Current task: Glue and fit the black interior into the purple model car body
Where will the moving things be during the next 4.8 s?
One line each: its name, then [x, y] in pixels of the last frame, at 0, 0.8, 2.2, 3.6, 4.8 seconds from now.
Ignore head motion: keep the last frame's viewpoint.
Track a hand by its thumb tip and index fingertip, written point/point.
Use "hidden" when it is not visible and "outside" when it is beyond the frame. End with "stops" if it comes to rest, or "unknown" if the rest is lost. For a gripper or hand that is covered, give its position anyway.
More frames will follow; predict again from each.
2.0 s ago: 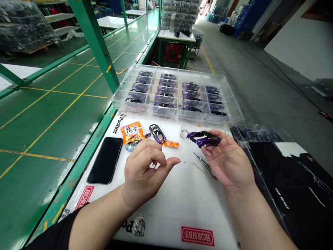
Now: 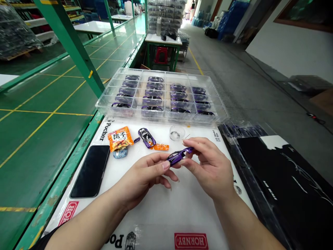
purple model car body: [180, 156] [180, 163] [179, 155] [177, 155] [169, 147]
left hand: [173, 164]/[179, 161] [179, 179]/[182, 173] [169, 161]/[178, 169] [166, 158]/[177, 167] [169, 158]/[165, 150]
right hand: [180, 160]/[182, 142] [178, 168]/[181, 148] [188, 153]/[181, 139] [188, 155]/[181, 140] [184, 149]/[182, 152]

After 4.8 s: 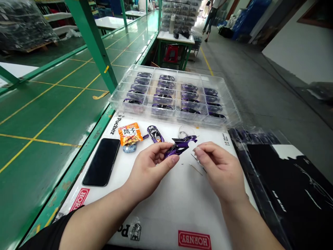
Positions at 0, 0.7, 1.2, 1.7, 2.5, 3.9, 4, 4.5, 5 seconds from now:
purple model car body: [180, 146] [181, 153] [180, 155] [181, 153] [186, 155] [184, 155] [183, 155] stops
left hand: [180, 157]/[175, 148] [182, 165]/[174, 148] [182, 166]/[174, 151] [181, 167]/[175, 150] [185, 171]/[180, 152] [177, 165]/[176, 152] stops
right hand: [195, 149]/[193, 152] [184, 155]/[182, 164] [184, 156]/[183, 165] [186, 159]/[180, 166] [190, 163]/[183, 162] [196, 154]/[199, 144] [195, 155]/[199, 144] [193, 155]/[195, 141] [191, 154]/[190, 144]

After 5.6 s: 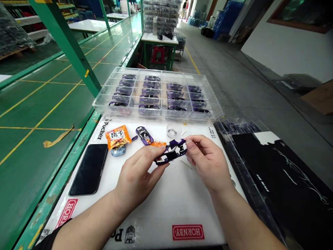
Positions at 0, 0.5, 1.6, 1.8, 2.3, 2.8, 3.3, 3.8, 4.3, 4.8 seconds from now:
purple model car body: [171, 152] [172, 155] [171, 154] [173, 154] [173, 152] [173, 154] [173, 154] [171, 155] [178, 162] [181, 170]
left hand: [164, 162]/[166, 151] [165, 163]/[168, 155] [165, 163]/[170, 151] [174, 170]/[167, 149] [175, 165]/[169, 153] [175, 168]/[167, 152] [174, 168]/[167, 151] [173, 167]/[166, 151] [175, 178]/[172, 155] [174, 186]/[172, 157]
right hand: [186, 142]/[183, 143] [181, 144]/[186, 149] [185, 146]/[185, 142] [189, 146]/[183, 140] [180, 150]/[180, 136] [183, 155]/[182, 138] [186, 156]/[183, 139] [186, 159]/[183, 140] [176, 177]/[178, 151] [178, 187]/[179, 158]

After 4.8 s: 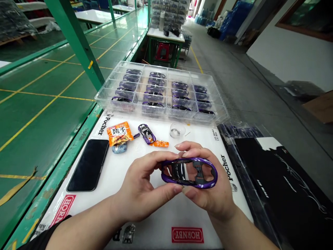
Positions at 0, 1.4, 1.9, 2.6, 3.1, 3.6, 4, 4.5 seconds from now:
purple model car body: [188, 172] [188, 168] [181, 164] [179, 159] [176, 157] [181, 158] [186, 161] [175, 158]
left hand: [179, 189]/[180, 158] [180, 185]/[178, 158] [178, 181]/[175, 155] [177, 175]/[172, 150] [175, 167]/[170, 148] [176, 161]/[178, 155] [178, 161]/[181, 161] [173, 166]/[170, 151]
right hand: [187, 191]/[187, 160] [183, 189]/[188, 154] [199, 180]/[199, 150] [199, 169]/[196, 145] [183, 170]/[188, 148] [182, 167]/[187, 147] [182, 172]/[189, 153] [177, 168]/[183, 147]

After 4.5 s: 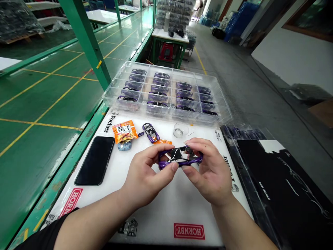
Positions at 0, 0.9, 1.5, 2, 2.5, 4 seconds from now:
purple model car body: [180, 156] [193, 169] [185, 162] [181, 154] [178, 152] [184, 157]
left hand: [177, 164]/[175, 149] [187, 182]/[187, 159] [180, 171]/[178, 154] [178, 167]/[173, 143] [175, 163]/[171, 140] [179, 159]/[178, 150]
right hand: [181, 165]/[188, 146] [190, 183]/[188, 156] [185, 169]/[183, 152] [197, 156]/[193, 140] [192, 161]/[191, 140] [185, 165]/[191, 150]

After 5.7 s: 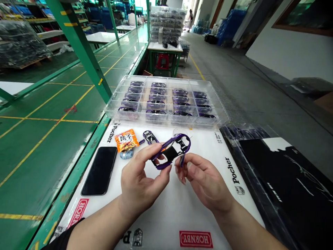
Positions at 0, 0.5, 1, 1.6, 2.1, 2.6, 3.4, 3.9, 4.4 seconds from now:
purple model car body: [171, 151] [175, 154] [176, 155] [177, 155] [176, 155] [176, 158] [175, 155] [178, 158] [180, 159]
left hand: [166, 167]/[160, 146] [169, 172]/[166, 151] [168, 171]/[169, 150] [169, 171]/[170, 151] [170, 171]/[166, 148] [171, 169]/[167, 149] [171, 165]/[166, 148] [175, 169]/[170, 147] [178, 171]/[173, 150]
right hand: [187, 164]/[177, 166] [187, 166]/[181, 167] [186, 166]/[182, 166] [185, 166]/[181, 165] [194, 155]/[192, 140] [186, 157]/[186, 142] [184, 157]/[184, 146] [189, 163]/[191, 148] [193, 164]/[194, 147]

